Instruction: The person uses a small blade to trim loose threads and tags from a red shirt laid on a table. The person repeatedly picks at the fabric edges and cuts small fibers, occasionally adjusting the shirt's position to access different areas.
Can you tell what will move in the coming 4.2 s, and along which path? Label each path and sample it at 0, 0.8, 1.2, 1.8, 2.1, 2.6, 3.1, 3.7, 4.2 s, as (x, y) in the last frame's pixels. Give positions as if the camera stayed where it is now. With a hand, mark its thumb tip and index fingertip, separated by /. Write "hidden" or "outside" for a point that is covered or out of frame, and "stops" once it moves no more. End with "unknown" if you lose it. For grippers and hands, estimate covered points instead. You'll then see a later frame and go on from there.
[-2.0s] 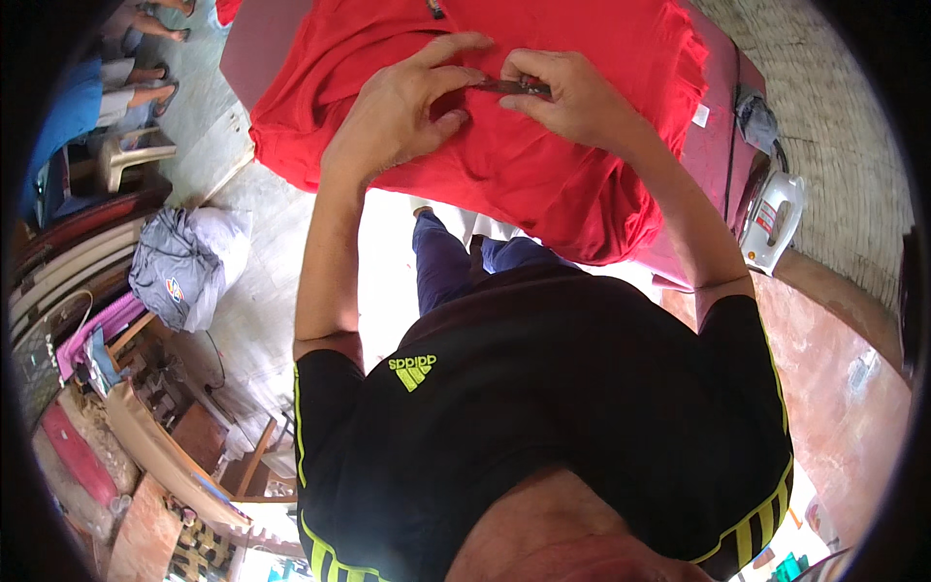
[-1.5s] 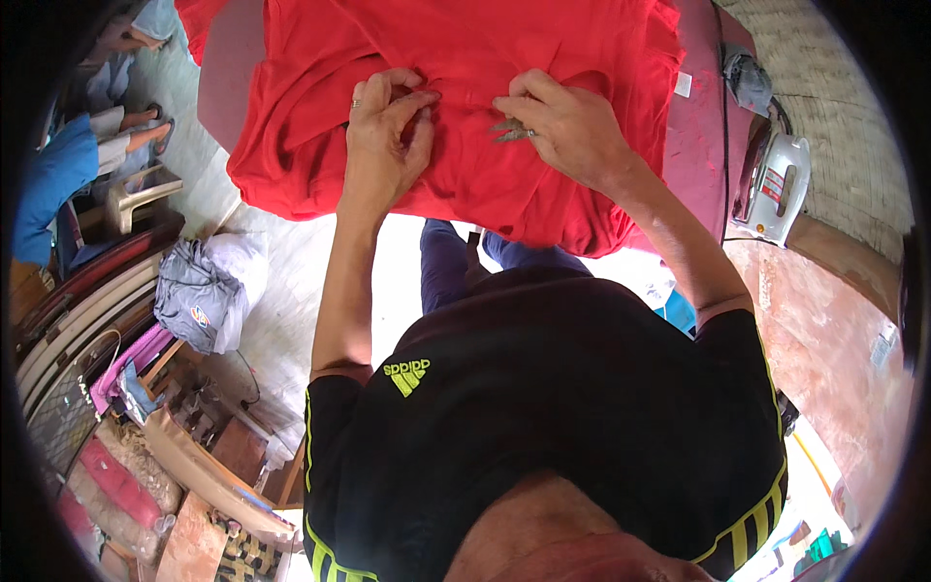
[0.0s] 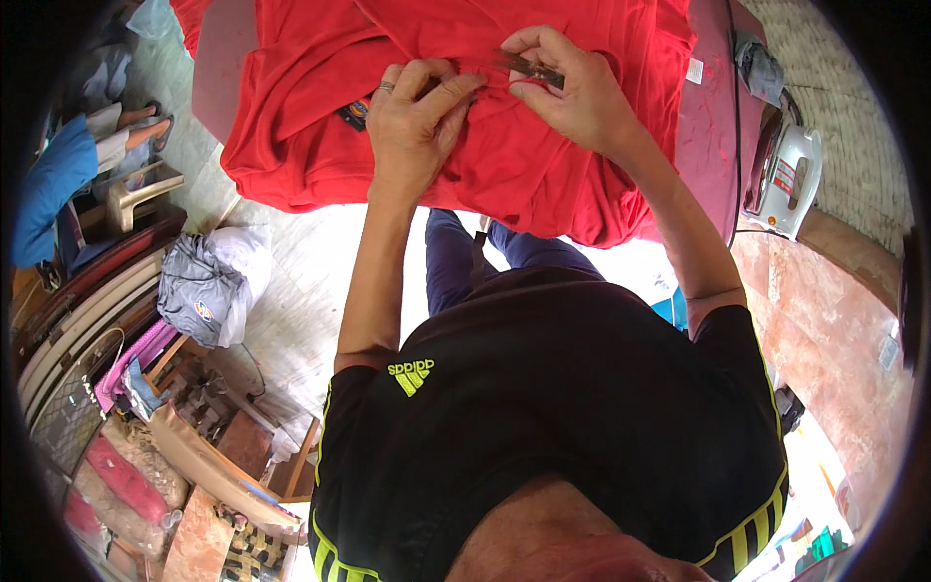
small metal thread snips: (532, 70) (540, 63) (501, 78) (503, 81) (528, 79) (505, 33) (527, 27) (510, 51) (521, 43)
red shirt with black label: (465, 87) (465, 83) (463, 85) (458, 84) (460, 79) (466, 62) (467, 68) (465, 59) (469, 56)
left hand: (465, 97)/(474, 83) (461, 90)/(462, 73) (448, 92)/(448, 85) (406, 109)/(410, 111) (446, 104)/(450, 73) (474, 56)/(472, 48) stops
right hand: (515, 84)/(511, 50) (520, 81)/(515, 57) (506, 89)/(501, 70) (506, 92)/(498, 68) (518, 88)/(504, 71) (486, 44)/(482, 31) (489, 47)/(486, 26) (505, 59)/(513, 46) (529, 49)/(529, 41)

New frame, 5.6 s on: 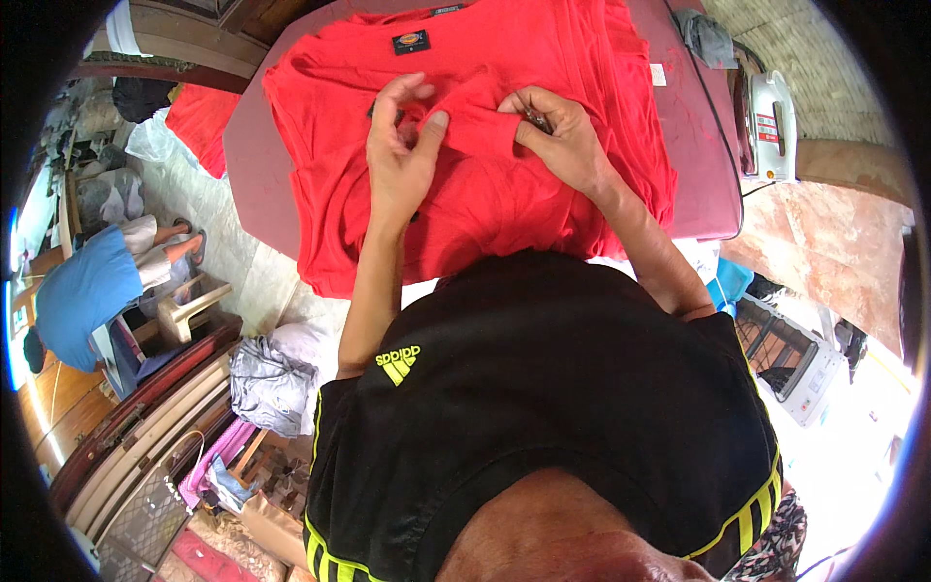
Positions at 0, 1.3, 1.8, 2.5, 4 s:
small metal thread snips: (537, 119) (536, 112) (539, 112) (518, 127) (547, 143)
left hand: (444, 113)/(424, 81) (480, 126)/(472, 120) (501, 142)/(495, 133) (504, 141)/(499, 136) (443, 135)/(438, 109)
right hand: (510, 129)/(497, 115) (521, 120)/(505, 112) (501, 127)/(501, 128) (525, 130)/(519, 125) (523, 146)/(513, 131)

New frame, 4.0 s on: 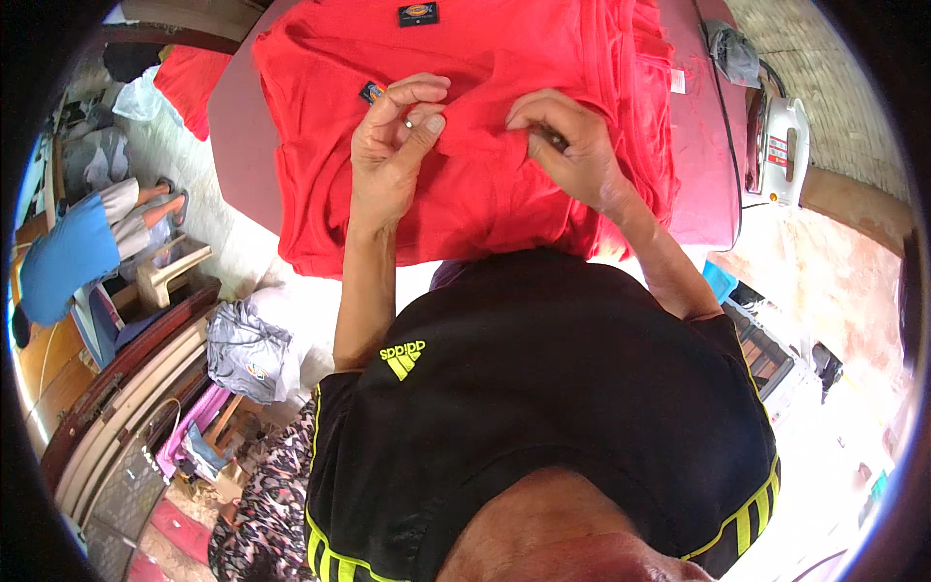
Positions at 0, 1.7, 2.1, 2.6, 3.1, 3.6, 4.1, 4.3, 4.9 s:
small metal thread snips: (553, 138) (582, 115) (578, 131) (555, 155) (556, 132) (545, 126) (521, 126) (550, 122) (559, 129)
left hand: (443, 119)/(440, 92) (451, 106)/(459, 92) (450, 109)/(461, 93) (435, 122)/(445, 103) (492, 163)/(493, 138) (495, 150)/(492, 136) (495, 149)/(491, 136) (498, 151)/(494, 137) (504, 150)/(504, 132)
right hand: (527, 137)/(518, 122) (531, 113)/(521, 110) (521, 132)/(527, 125) (529, 153)/(513, 130) (518, 147)/(512, 134) (501, 135)/(502, 128) (531, 125)/(518, 119) (517, 140)/(516, 123) (523, 133)/(522, 128)

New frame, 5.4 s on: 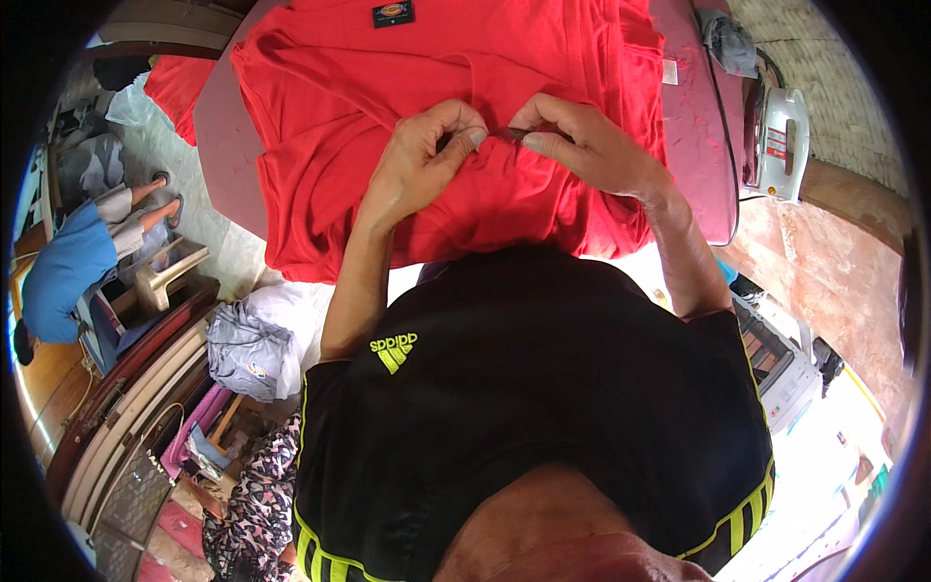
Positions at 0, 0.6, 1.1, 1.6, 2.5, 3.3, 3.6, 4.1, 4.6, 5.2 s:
small metal thread snips: (519, 134) (502, 138) (547, 150) (567, 198) (569, 117) outside outside (382, 11) (372, 11) outside
red shirt with black label: (465, 116) (459, 116) (462, 116) (457, 129) (458, 101) (428, 98) (425, 92) (415, 95) (413, 91) (423, 98)
left hand: (478, 135)/(478, 135) (485, 132)/(480, 131) (437, 182)/(428, 171) (466, 176)/(446, 157) (582, 544)/(616, 498) (369, 20)/(371, 5) (360, 10)/(361, 5) (353, 8)/(353, 5) (344, 10)/(344, 8) (378, 11)/(372, 1)
right hand: (529, 138)/(518, 130) (514, 138)/(513, 134) (529, 177)/(518, 147) (543, 194)/(525, 183) (529, 128)/(523, 123) outside (412, 9)/outside (395, 15)/(402, 4) (382, 13)/(389, 5) outside

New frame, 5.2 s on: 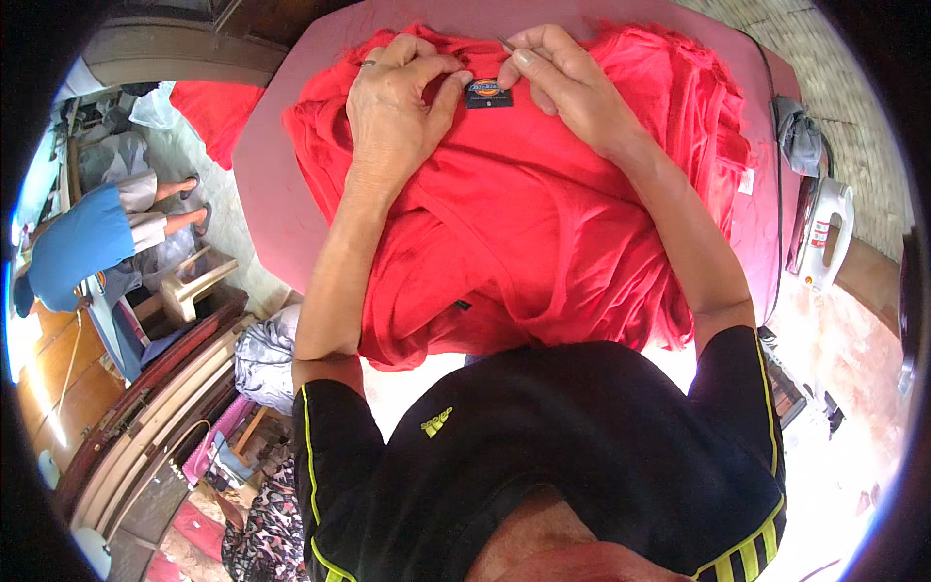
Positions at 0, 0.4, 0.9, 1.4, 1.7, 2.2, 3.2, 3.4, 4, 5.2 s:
small metal thread snips: (518, 55) (477, 79) (463, 77) (541, 36) (552, 46) (499, 76) (603, 337) (643, 342) (502, 219) (448, 287)
red shirt with black label: (506, 189) (503, 189) (504, 189) (504, 187) (508, 180) (483, 198) (487, 248) (496, 250) (492, 257) (517, 258)
left hand: (458, 76)/(452, 62) (435, 70)/(428, 69) (431, 61)/(430, 58) (449, 71)/(445, 49) (328, 37)/(339, 26) (327, 130)/(324, 117) (299, 270)/(304, 259) (345, 313)/(336, 298) (412, 289)/(416, 276) (411, 297)/(412, 301)
right hand: (517, 54)/(504, 49) (485, 91)/(488, 72) (476, 85)/(481, 68) (534, 45)/(517, 36) (515, 61)/(514, 49) (466, 88)/(461, 71) (592, 349)/(588, 324) (629, 353)/(624, 331) (470, 242)/(472, 232) (460, 293)/(455, 273)

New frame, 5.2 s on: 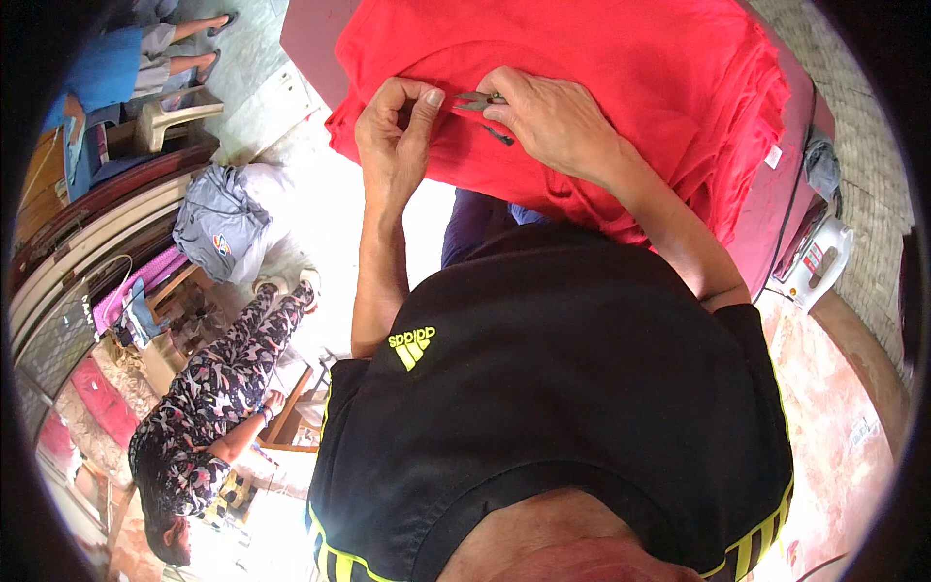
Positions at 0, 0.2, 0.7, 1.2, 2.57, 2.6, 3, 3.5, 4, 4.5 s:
small metal thread snips: (480, 100) (470, 101) (483, 60) (559, 98) (601, 147) (621, 143) (598, 183) (420, 43) outside outside
red shirt with black label: (567, 95) (562, 92) (554, 86) (566, 105) (566, 105) (566, 105) (563, 99) (546, 79) (527, 56) (550, 55)
left hand: (439, 93)/(435, 100) (439, 94)/(435, 102) (371, 134)/(358, 121) (444, 129)/(446, 111) (439, 202)/(432, 198) (419, 222)/(411, 216) (533, 210)/(539, 188) (405, 93)/(368, 93) (426, 73)/(370, 63) (383, 47)/(405, 29)
right hand: (490, 111)/(494, 91) (481, 111)/(485, 93) (491, 73)/(485, 63) (532, 97)/(529, 73) (600, 157)/(596, 137) (617, 155)/(609, 134) (573, 179)/(580, 172) (431, 41)/(413, 26) (457, 3)/outside outside

